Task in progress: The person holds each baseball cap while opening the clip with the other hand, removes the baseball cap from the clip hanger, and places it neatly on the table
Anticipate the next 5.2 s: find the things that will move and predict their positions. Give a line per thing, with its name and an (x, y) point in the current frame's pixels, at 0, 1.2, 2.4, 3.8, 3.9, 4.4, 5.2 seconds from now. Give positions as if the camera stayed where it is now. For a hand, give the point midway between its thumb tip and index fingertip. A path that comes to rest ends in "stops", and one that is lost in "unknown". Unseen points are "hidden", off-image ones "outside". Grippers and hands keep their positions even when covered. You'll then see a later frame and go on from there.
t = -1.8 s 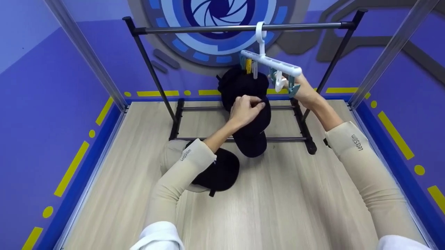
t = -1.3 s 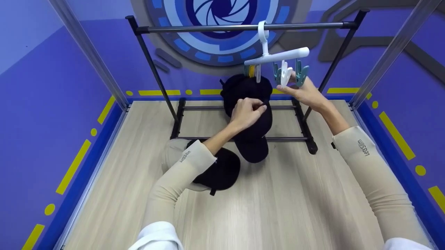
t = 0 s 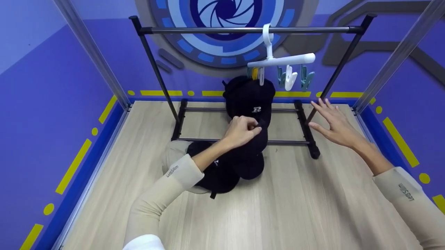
navy baseball cap: (249, 151) (238, 164) (232, 166) stops
left hand: (262, 132) (240, 143) (221, 144) (217, 137) (218, 135) (230, 122) (251, 93)
right hand: (311, 116) (313, 130) (315, 137) (316, 138) (315, 137) (303, 125) (277, 91)

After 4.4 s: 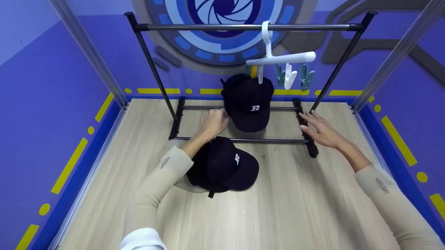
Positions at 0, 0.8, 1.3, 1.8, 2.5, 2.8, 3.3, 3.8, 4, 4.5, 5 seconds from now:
navy baseball cap: (250, 103) (252, 104) (252, 103) (252, 106) (250, 108) (251, 108) (251, 109) (250, 111) (252, 113) stops
left hand: (228, 120) (250, 92) (256, 86) (255, 88) (262, 86) (264, 85) (263, 88) (265, 93) stops
right hand: (302, 123) (276, 89) (271, 77) (265, 72) (261, 71) (263, 71) (263, 71) (263, 71) (263, 73) (266, 74) (280, 87)

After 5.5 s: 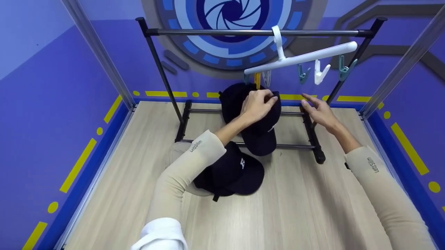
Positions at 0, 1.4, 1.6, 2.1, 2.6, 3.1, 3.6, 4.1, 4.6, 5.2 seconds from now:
navy baseball cap: (261, 125) (258, 154) (255, 162) (252, 169) stops
left hand: (278, 102) (274, 138) (267, 143) (249, 147) (240, 150) (238, 152) (235, 148) (229, 125) (246, 101) (253, 94)
right hand: (304, 100) (306, 115) (305, 116) (302, 120) (301, 124) (300, 126) (300, 125) (290, 121) (278, 103) (275, 97)

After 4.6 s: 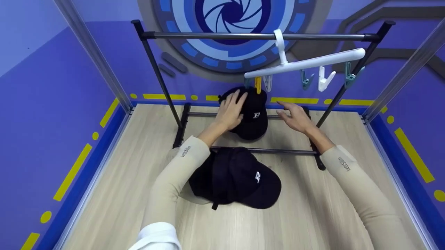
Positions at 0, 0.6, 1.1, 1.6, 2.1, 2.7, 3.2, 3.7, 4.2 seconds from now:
black baseball cap: (248, 114) (252, 115) (253, 118) (250, 122) (251, 127) stops
left hand: (247, 106) (254, 98) (258, 98) (261, 100) (261, 104) (262, 105) (261, 106) (264, 105) (267, 110)
right hand: (279, 108) (276, 102) (270, 101) (270, 98) (268, 98) (265, 95) (262, 92) stops

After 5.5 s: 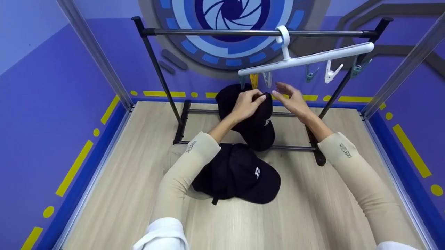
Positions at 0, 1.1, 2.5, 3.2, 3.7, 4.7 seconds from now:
black baseball cap: (255, 123) (252, 122) (265, 163) (262, 174) (265, 178) (264, 179)
left hand: (267, 101) (264, 99) (285, 138) (269, 156) (251, 163) (242, 167)
right hand: (277, 91) (300, 121) (309, 135) (310, 143) (310, 148) unknown

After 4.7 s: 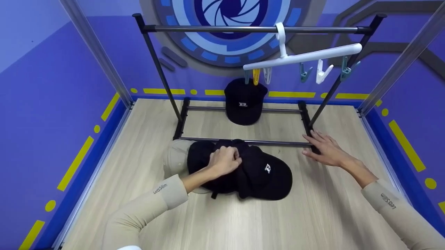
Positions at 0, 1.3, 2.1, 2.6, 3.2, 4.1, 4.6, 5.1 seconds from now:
white clip hanger: (292, 59) (292, 59) (292, 59) (292, 59) (292, 59) (299, 55) stops
black baseball cap: (245, 101) (245, 101) (245, 101) (245, 101) (245, 101) (242, 111) (240, 116) (234, 115)
left hand: (241, 161) (232, 121) (231, 107) (236, 97) (240, 83) (249, 93) (248, 98) (244, 98)

